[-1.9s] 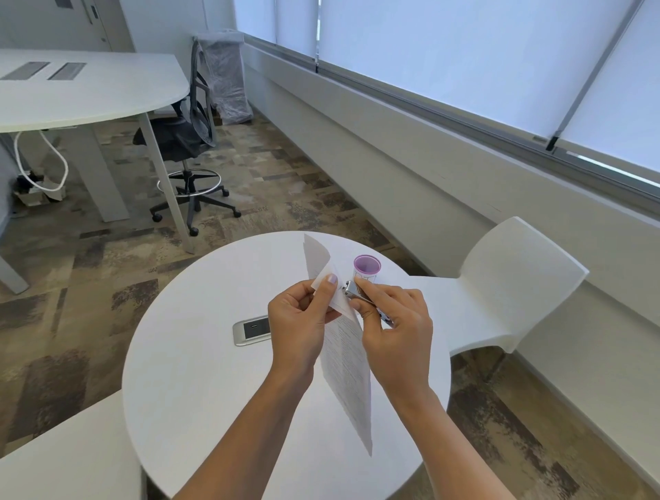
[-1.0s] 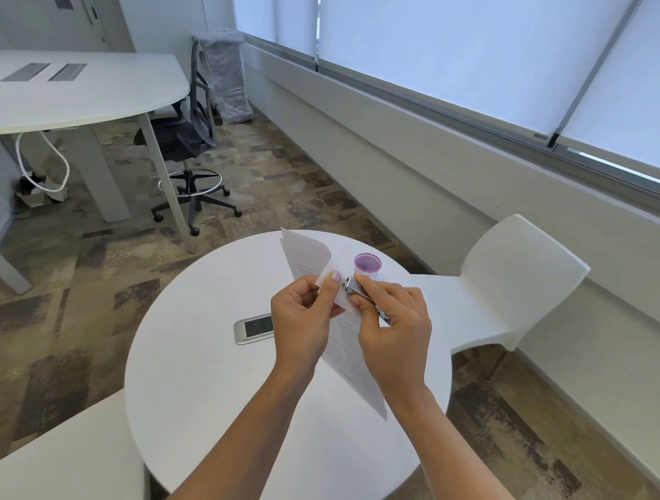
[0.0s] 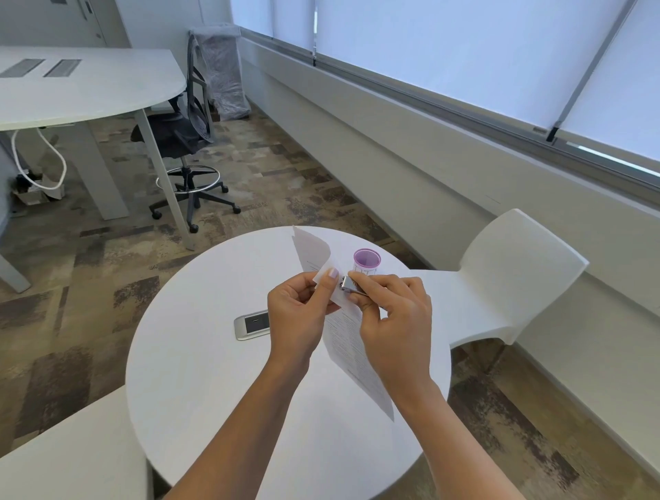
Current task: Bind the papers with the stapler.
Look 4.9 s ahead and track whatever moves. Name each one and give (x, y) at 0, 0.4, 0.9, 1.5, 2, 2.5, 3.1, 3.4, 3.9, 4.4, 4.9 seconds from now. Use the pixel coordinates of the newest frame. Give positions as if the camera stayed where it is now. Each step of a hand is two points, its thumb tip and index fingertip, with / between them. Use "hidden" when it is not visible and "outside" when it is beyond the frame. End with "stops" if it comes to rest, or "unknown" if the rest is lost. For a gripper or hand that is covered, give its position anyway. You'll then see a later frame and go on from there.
stack of printed white papers: (343, 330) (341, 332) (341, 331) (339, 331) (347, 343) (342, 342) (346, 345) (343, 344) (345, 352) (348, 353) (344, 343)
small silver and pink stapler: (360, 292) (364, 294) (367, 295) (361, 295) (363, 293) (364, 301) (367, 303) (361, 305) (358, 306) (362, 313) (371, 313)
left hand: (334, 271)/(339, 273) (335, 272)/(343, 273) (333, 268)/(339, 270) (333, 271)/(332, 267) (332, 269)/(336, 275) (338, 274)/(340, 274) (330, 265)/(336, 271) (335, 278)/(330, 267) (330, 275)/(330, 269) (332, 279)/(336, 278) (337, 288)/(345, 289)
right hand: (362, 290)/(356, 270) (361, 291)/(356, 271) (355, 289)/(359, 266) (354, 290)/(355, 268) (360, 292)/(358, 271) (359, 296)/(359, 274) (353, 295)/(363, 271) (345, 298)/(358, 272) (342, 302)/(353, 280) (346, 305)/(356, 284) (353, 302)/(359, 285)

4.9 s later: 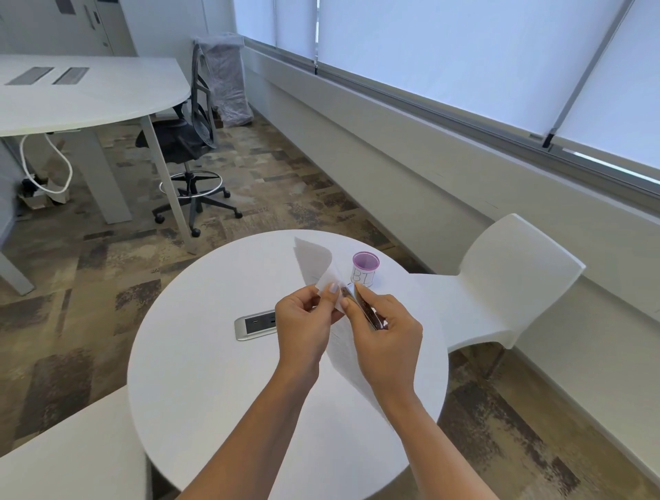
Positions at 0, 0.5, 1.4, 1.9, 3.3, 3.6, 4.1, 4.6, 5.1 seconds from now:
stack of printed white papers: (341, 338) (339, 341) (296, 340) (292, 322) (304, 300) (303, 301) (305, 302) (307, 298) (308, 293)
small silver and pink stapler: (367, 308) (356, 298) (306, 291) (295, 271) (310, 257) (312, 258) (314, 251) stops
left hand: (335, 285)/(342, 286) (328, 278)/(333, 279) (293, 273)/(302, 280) (281, 258)/(288, 261) (291, 248)/(298, 253) (294, 249)/(301, 254) stops
right hand: (350, 298)/(356, 282) (352, 295)/(354, 280) (308, 288)/(313, 269) (298, 274)/(300, 253) (310, 265)/(310, 248) (312, 266)/(311, 250) (310, 258)/(311, 244) stops

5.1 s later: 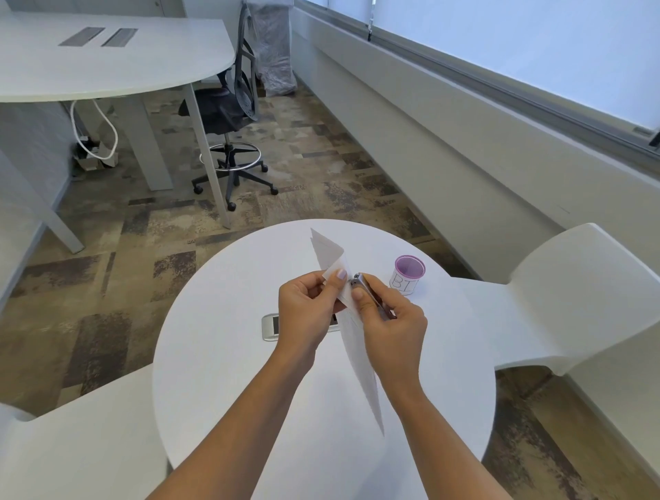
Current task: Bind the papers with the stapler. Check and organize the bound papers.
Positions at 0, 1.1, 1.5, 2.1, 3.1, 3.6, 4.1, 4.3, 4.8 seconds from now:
stack of printed white papers: (351, 332) (331, 346) (332, 346) (343, 342) (365, 362) (361, 354) (360, 345) (363, 348) (365, 354)
small silver and pink stapler: (371, 295) (376, 384) (385, 411) stops
left hand: (342, 271)/(350, 277) (318, 298)/(322, 304) (317, 301)/(322, 306) (323, 300)/(329, 307) (345, 291)/(350, 303) (345, 296)/(353, 311) (347, 291)/(355, 300) (350, 287)/(357, 297) (347, 282)/(355, 288)
right hand: (359, 287)/(363, 271) (371, 369)/(378, 372) (385, 400)/(385, 408) (361, 312)/(359, 310) (363, 301)/(360, 304) (354, 307)/(360, 305) (361, 294)/(367, 297) (363, 296)/(370, 298) (377, 285)/(375, 289)

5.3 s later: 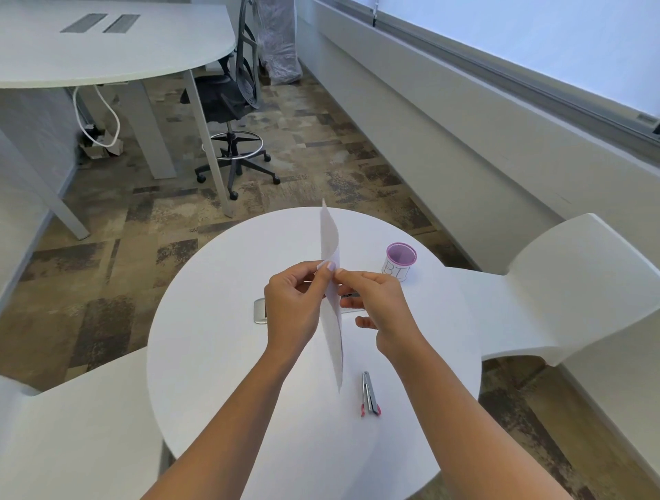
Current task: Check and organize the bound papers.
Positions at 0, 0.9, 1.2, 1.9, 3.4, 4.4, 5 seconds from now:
stack of printed white papers: (332, 299) (337, 263) (339, 246) (341, 267) (338, 250) (339, 251) (336, 283)
left hand: (329, 262)/(333, 266) (332, 273)/(335, 264) (338, 275)/(338, 265) (334, 259)/(341, 264) (324, 214)/(327, 215) (322, 218)/(325, 220) (319, 235)/(283, 222)
right hand: (338, 267)/(333, 282) (333, 273)/(334, 286) (339, 275)/(335, 278) (340, 272)/(351, 275) (417, 243)/(413, 248) (351, 239)/(348, 228) (358, 272)/(351, 264)

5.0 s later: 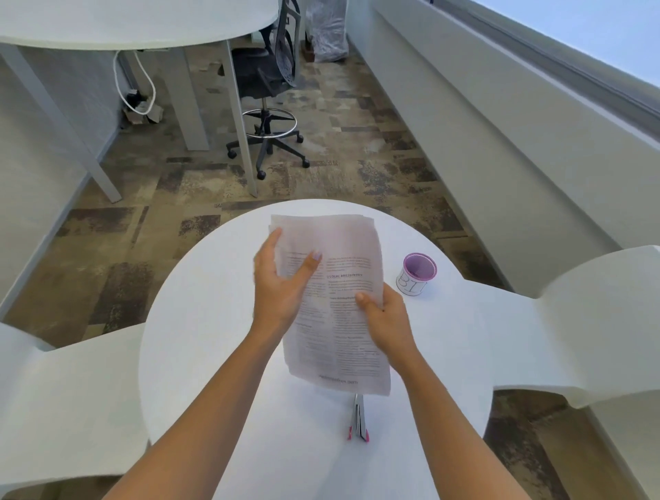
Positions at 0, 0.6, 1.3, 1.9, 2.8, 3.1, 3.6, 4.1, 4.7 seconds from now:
stack of printed white papers: (332, 304) (305, 324) (291, 352) (291, 355) (291, 366) (295, 364) (293, 357) (297, 357) (322, 339)
left hand: (316, 249)/(281, 227) (277, 333)/(268, 331) (269, 355)/(261, 345) (271, 354)/(262, 344) (274, 363)/(268, 351) (276, 351)/(274, 342) (272, 352)/(270, 343) (274, 350)/(261, 370) (292, 361)/(301, 341)
right hand: (360, 293)/(353, 283) (348, 312)/(346, 308) (341, 328)/(325, 328) (335, 330)/(322, 327) (341, 335)/(330, 331) (355, 320)/(344, 319) (354, 326)/(353, 320) (362, 343)/(372, 326) (306, 356)/(315, 334)

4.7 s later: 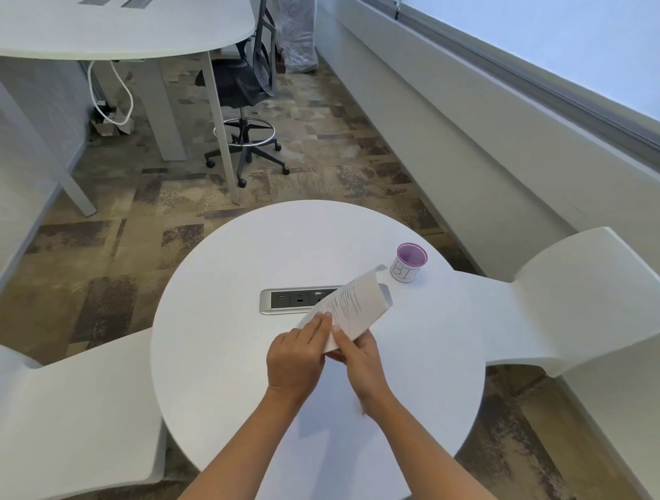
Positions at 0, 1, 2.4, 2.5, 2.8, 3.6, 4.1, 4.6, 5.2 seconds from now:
stack of printed white papers: (343, 312) (347, 329) (321, 326) (320, 326) (321, 330) (306, 339) (303, 342) (296, 350) (292, 348)
small silver and pink stapler: (371, 394) (371, 394) (370, 409) (371, 400) (404, 327) (402, 292) (398, 303) (391, 304) (387, 303)
left hand: (317, 335)/(323, 316) (320, 318)/(318, 319) (292, 310)/(289, 315) (292, 311)/(289, 316) (295, 312)/(294, 316) (287, 311)/(300, 302) (288, 307)/(300, 303) (294, 313)/(305, 307) (299, 309)/(307, 307)
right hand: (333, 326)/(338, 308) (383, 321)/(375, 317) (371, 413)/(370, 402) (376, 403)/(369, 393) (399, 328)/(397, 323) (386, 299)/(392, 266) (378, 316)/(382, 277) (369, 315)/(380, 291) (367, 309)/(374, 295)

